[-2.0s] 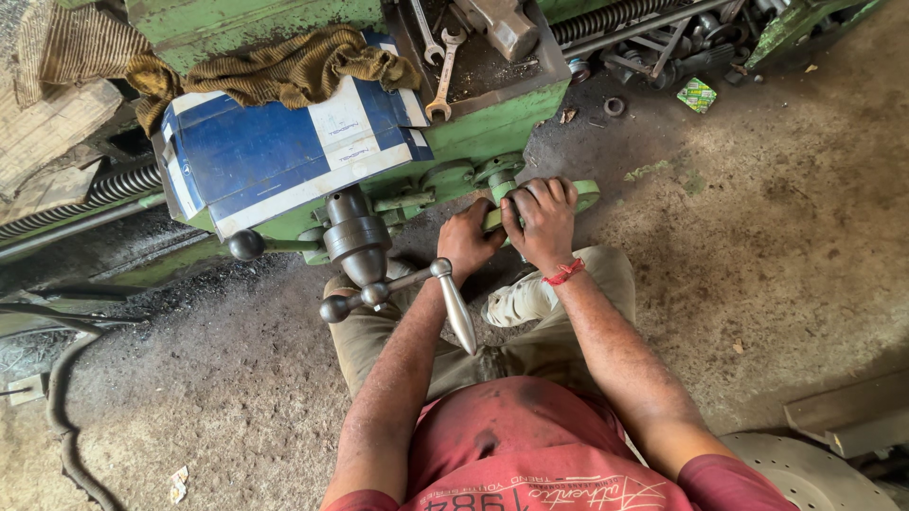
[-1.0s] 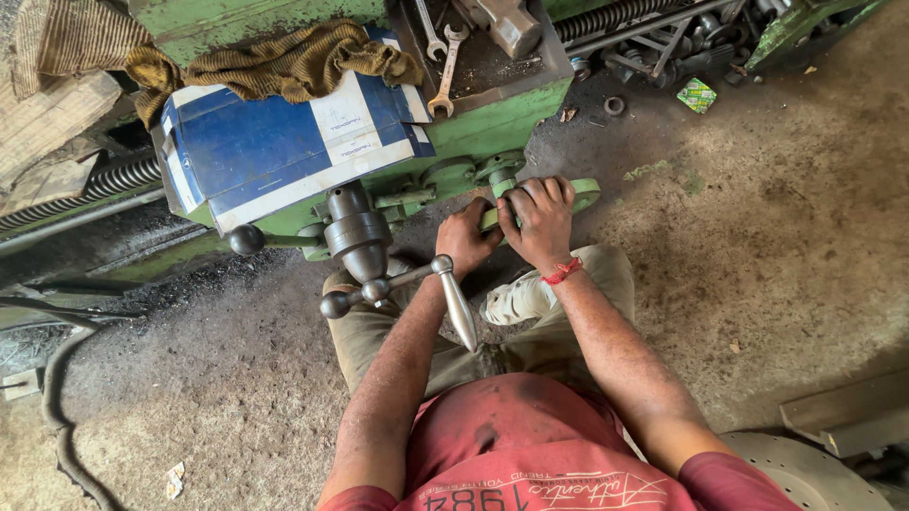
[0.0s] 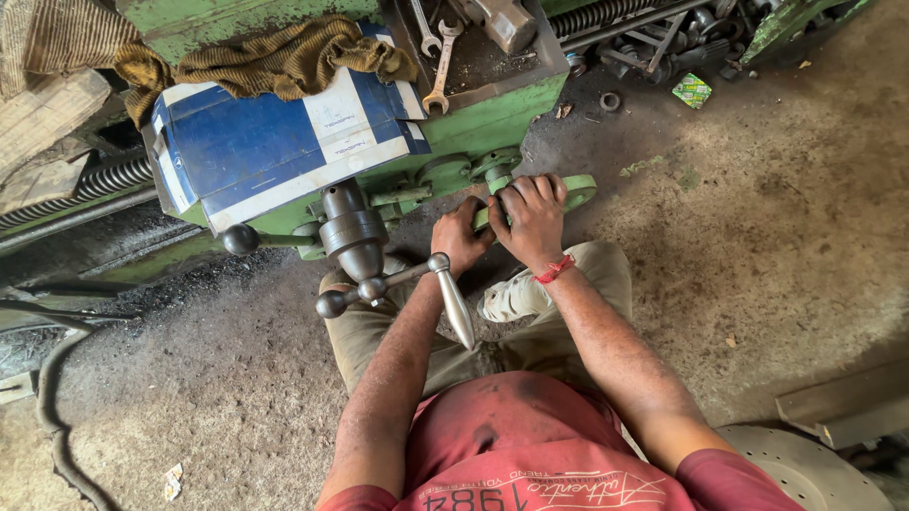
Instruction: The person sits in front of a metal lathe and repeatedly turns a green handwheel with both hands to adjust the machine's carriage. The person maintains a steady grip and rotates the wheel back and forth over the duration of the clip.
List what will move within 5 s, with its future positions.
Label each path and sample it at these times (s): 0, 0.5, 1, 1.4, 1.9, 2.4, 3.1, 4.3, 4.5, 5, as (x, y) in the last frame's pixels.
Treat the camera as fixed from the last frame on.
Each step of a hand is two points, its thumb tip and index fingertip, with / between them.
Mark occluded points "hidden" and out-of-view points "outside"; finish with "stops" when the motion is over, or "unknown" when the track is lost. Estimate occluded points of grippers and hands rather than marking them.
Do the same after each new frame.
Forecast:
left hand: (492, 227)/(481, 207) (490, 228)/(479, 206) (489, 227)/(477, 209) (488, 226)/(477, 207) (487, 226)/(477, 209) (498, 224)/(474, 215) (529, 206)/(500, 197) (508, 222)/(493, 204) stops
right hand: (492, 200)/(503, 198) (489, 201)/(501, 199) (488, 199)/(500, 198) (488, 199)/(499, 198) (485, 204)/(499, 201) (528, 179)/(540, 176) (523, 174)/(538, 184) (507, 180)/(527, 195) stops

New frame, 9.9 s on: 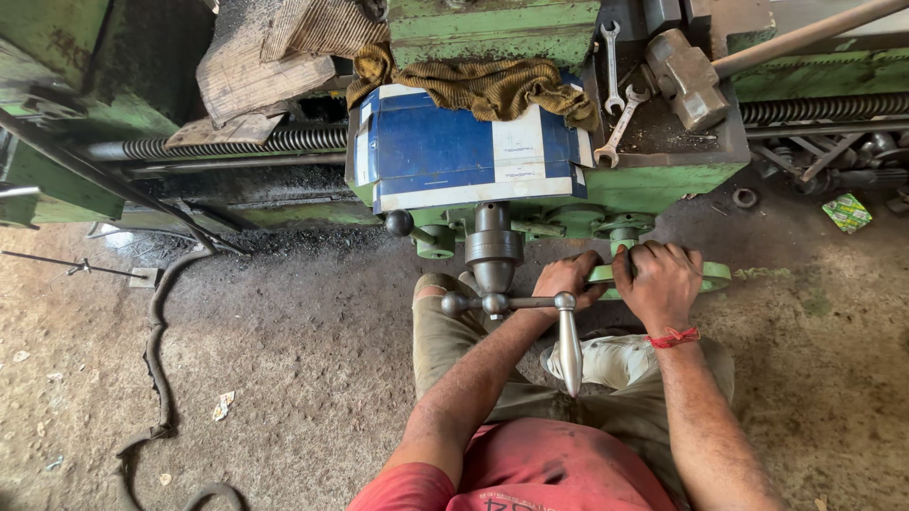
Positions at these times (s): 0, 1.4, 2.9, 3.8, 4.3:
left hand: (602, 290)/(596, 264) (592, 286)/(581, 263) (586, 288)/(577, 266) (580, 290)/(571, 268) (578, 290)/(570, 268)
right hand: (621, 248)/(633, 261) (608, 246)/(620, 257) (602, 249)/(616, 261) (596, 252)/(609, 263) (593, 252)/(607, 261)

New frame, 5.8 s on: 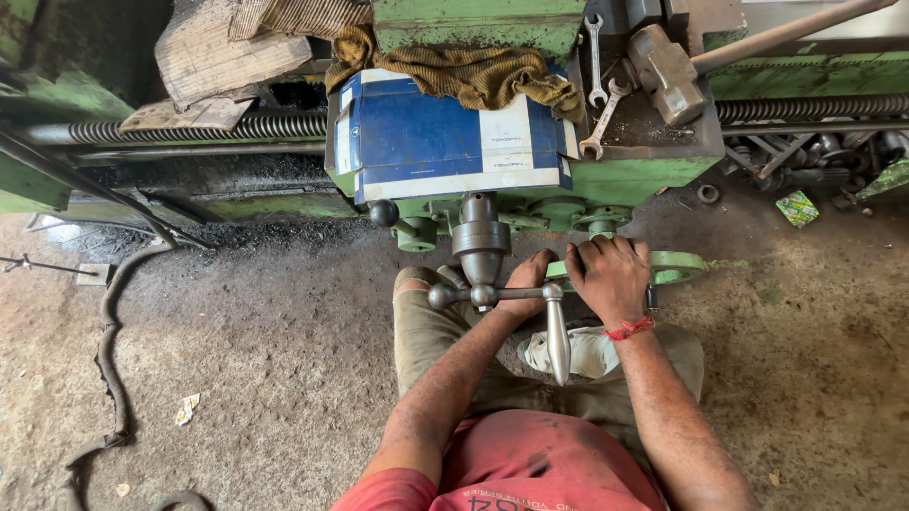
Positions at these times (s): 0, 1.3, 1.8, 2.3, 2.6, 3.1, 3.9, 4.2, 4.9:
left hand: (560, 280)/(554, 258) (558, 268)/(556, 253) (559, 268)/(557, 252) (560, 270)/(557, 255) (560, 270)/(556, 253) (560, 271)/(554, 253) (565, 268)/(562, 248) stops

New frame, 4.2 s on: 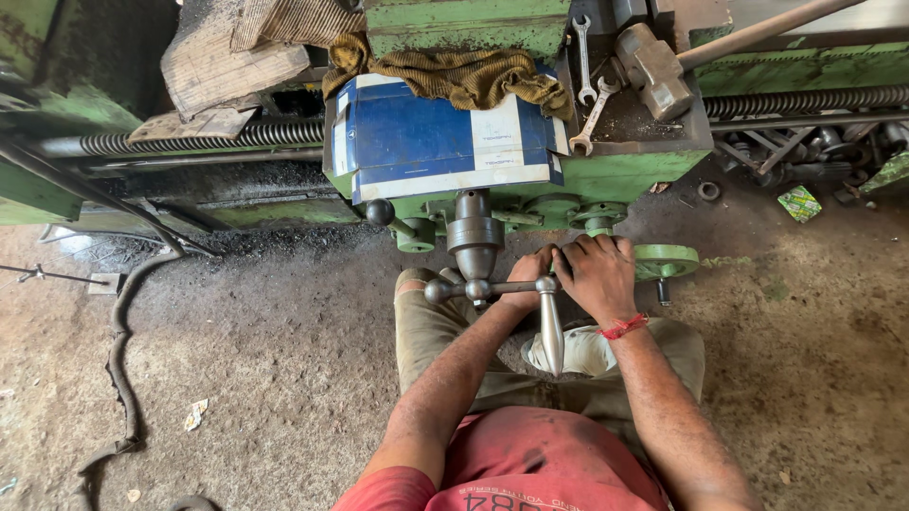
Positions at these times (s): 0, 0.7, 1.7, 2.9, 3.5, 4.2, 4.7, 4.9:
left hand: (561, 270)/(555, 256) (561, 268)/(555, 253) (560, 264)/(554, 257) (556, 253)/(553, 257) (559, 257)/(555, 258) (563, 275)/(554, 256) (562, 277)/(554, 254) (577, 277)/(574, 245)
right hand: (556, 253)/(569, 255) (555, 252)/(568, 253) (554, 254)/(568, 254) (551, 256)/(561, 255) (552, 259)/(561, 255) (590, 245)/(611, 248) stops

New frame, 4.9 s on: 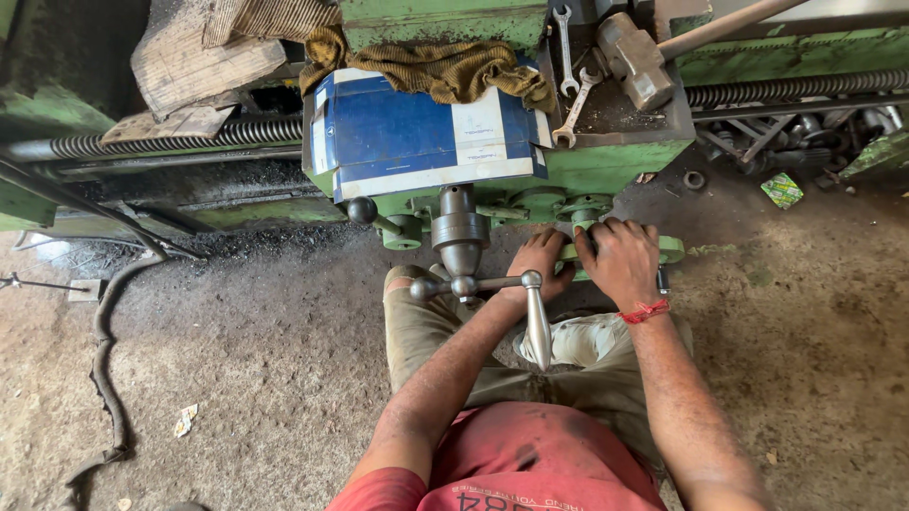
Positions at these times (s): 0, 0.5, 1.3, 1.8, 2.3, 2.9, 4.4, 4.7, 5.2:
left hand: (569, 270)/(565, 238) (563, 273)/(558, 247) (564, 267)/(556, 248) (559, 266)/(553, 246) (557, 266)/(552, 246) stops
right hand: (579, 231)/(595, 240) (575, 234)/(591, 241) (622, 225)/(633, 236) (622, 225)/(631, 235) (620, 225)/(629, 235) (619, 222)/(627, 231) stops

